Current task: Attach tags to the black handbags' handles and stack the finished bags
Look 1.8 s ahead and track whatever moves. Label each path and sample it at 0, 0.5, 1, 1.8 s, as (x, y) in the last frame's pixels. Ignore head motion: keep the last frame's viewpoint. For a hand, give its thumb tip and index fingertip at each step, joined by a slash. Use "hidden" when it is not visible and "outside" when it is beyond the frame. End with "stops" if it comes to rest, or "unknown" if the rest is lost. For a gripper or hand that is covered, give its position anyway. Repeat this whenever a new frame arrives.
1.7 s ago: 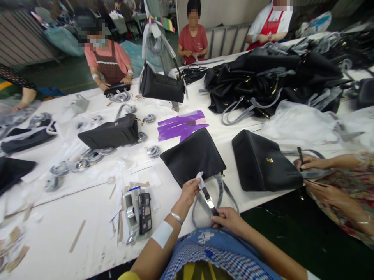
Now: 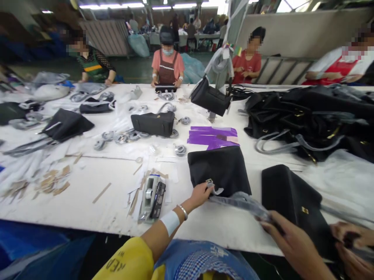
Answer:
black handbag with wrapped handles: (219, 171) (235, 222) (221, 187) (212, 200)
white protective sleeve: (217, 191) (230, 191) hidden hidden
left hand: (215, 188)/(215, 188) (221, 183)/(224, 189) (190, 174)/(197, 178) (206, 199)/(210, 190)

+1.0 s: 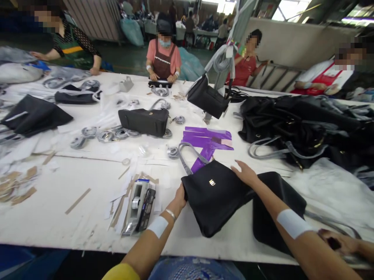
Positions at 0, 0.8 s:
black handbag with wrapped handles: (215, 194) (206, 210)
left hand: (183, 180)/(190, 184) (200, 209)/(204, 198)
right hand: (231, 166)/(234, 161) (227, 224)/(223, 210)

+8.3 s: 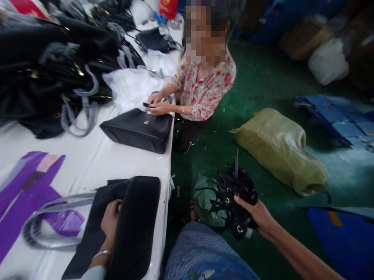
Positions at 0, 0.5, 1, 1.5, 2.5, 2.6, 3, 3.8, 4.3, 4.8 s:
bunch of black leather tags: (235, 198) (106, 132) (75, 148) stops
black leather tag with strap: hidden hidden hidden (100, 164) (84, 184) (81, 187) (73, 204) (83, 195) (78, 192) (55, 215)
right hand: (235, 198)/(234, 193) (44, 143)/(64, 133) (100, 180)/(101, 179) (107, 159)/(106, 160) (51, 193)/(61, 197) (51, 194)/(61, 198) (87, 198)/(76, 198) (88, 191)/(88, 196) (76, 192)/(78, 193) (48, 221)/(54, 219)

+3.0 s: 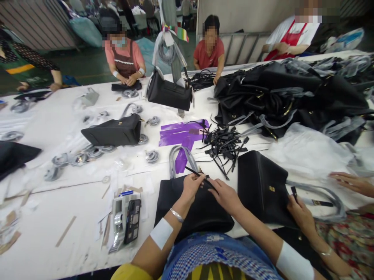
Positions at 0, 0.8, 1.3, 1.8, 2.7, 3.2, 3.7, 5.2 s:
black leather tag with strap: (206, 181) (201, 171) (205, 170) (196, 172) (197, 172) (198, 172) (198, 172) (199, 175)
left hand: (206, 175)/(204, 176) (197, 168)/(200, 166) (186, 172)/(186, 172) (194, 170)/(193, 173) (195, 171)/(197, 169) (195, 173)/(197, 171) (195, 175)/(199, 172) (196, 179)/(198, 178)
right hand: (212, 188)/(208, 179) (204, 172)/(199, 171) (207, 171)/(204, 169) (195, 173)/(193, 171) (200, 173)/(198, 169) (199, 174)/(197, 168) (200, 175)/(197, 168) (202, 173)/(200, 173)

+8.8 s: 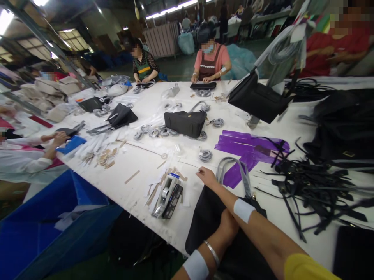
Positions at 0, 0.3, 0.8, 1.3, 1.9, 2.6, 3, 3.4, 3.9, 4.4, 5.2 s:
black leather tag with strap: hidden (249, 210) (258, 221) (256, 227) (259, 228) (256, 230) (255, 232) (252, 226) (249, 228) (248, 224) (250, 220)
white protective sleeve: (198, 174) (239, 213) (246, 241) (234, 247) (237, 250) (239, 248) (240, 249) (242, 248) (242, 233) (240, 230) (243, 227)
right hand: (198, 174)/(198, 173) (244, 198)/(243, 197) (258, 216)/(251, 221) (261, 227)/(256, 223) (266, 226)/(263, 223) (261, 227)/(257, 224) (261, 231)/(256, 227) (261, 220)/(251, 217) (258, 223)/(256, 230) (259, 220)/(258, 222) (263, 218)/(256, 212)

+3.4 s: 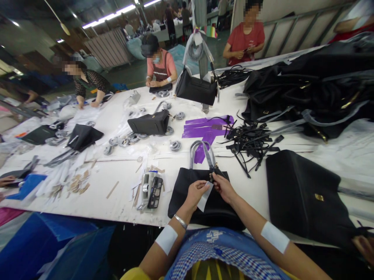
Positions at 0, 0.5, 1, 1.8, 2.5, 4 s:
white protective sleeve: (205, 197) (205, 189) (206, 188) (206, 185) (207, 183) (203, 185)
left hand: (211, 186)/(209, 183) (212, 178)/(210, 180) (213, 175)/(211, 176) (213, 171)/(211, 173) (210, 177)/(210, 177) (206, 179)/(205, 180)
right hand: (214, 174)/(210, 176) (212, 177)/(214, 183) (215, 175)/(216, 178) (216, 172)/(214, 172) (213, 175)/(211, 178) (206, 180)/(206, 178)

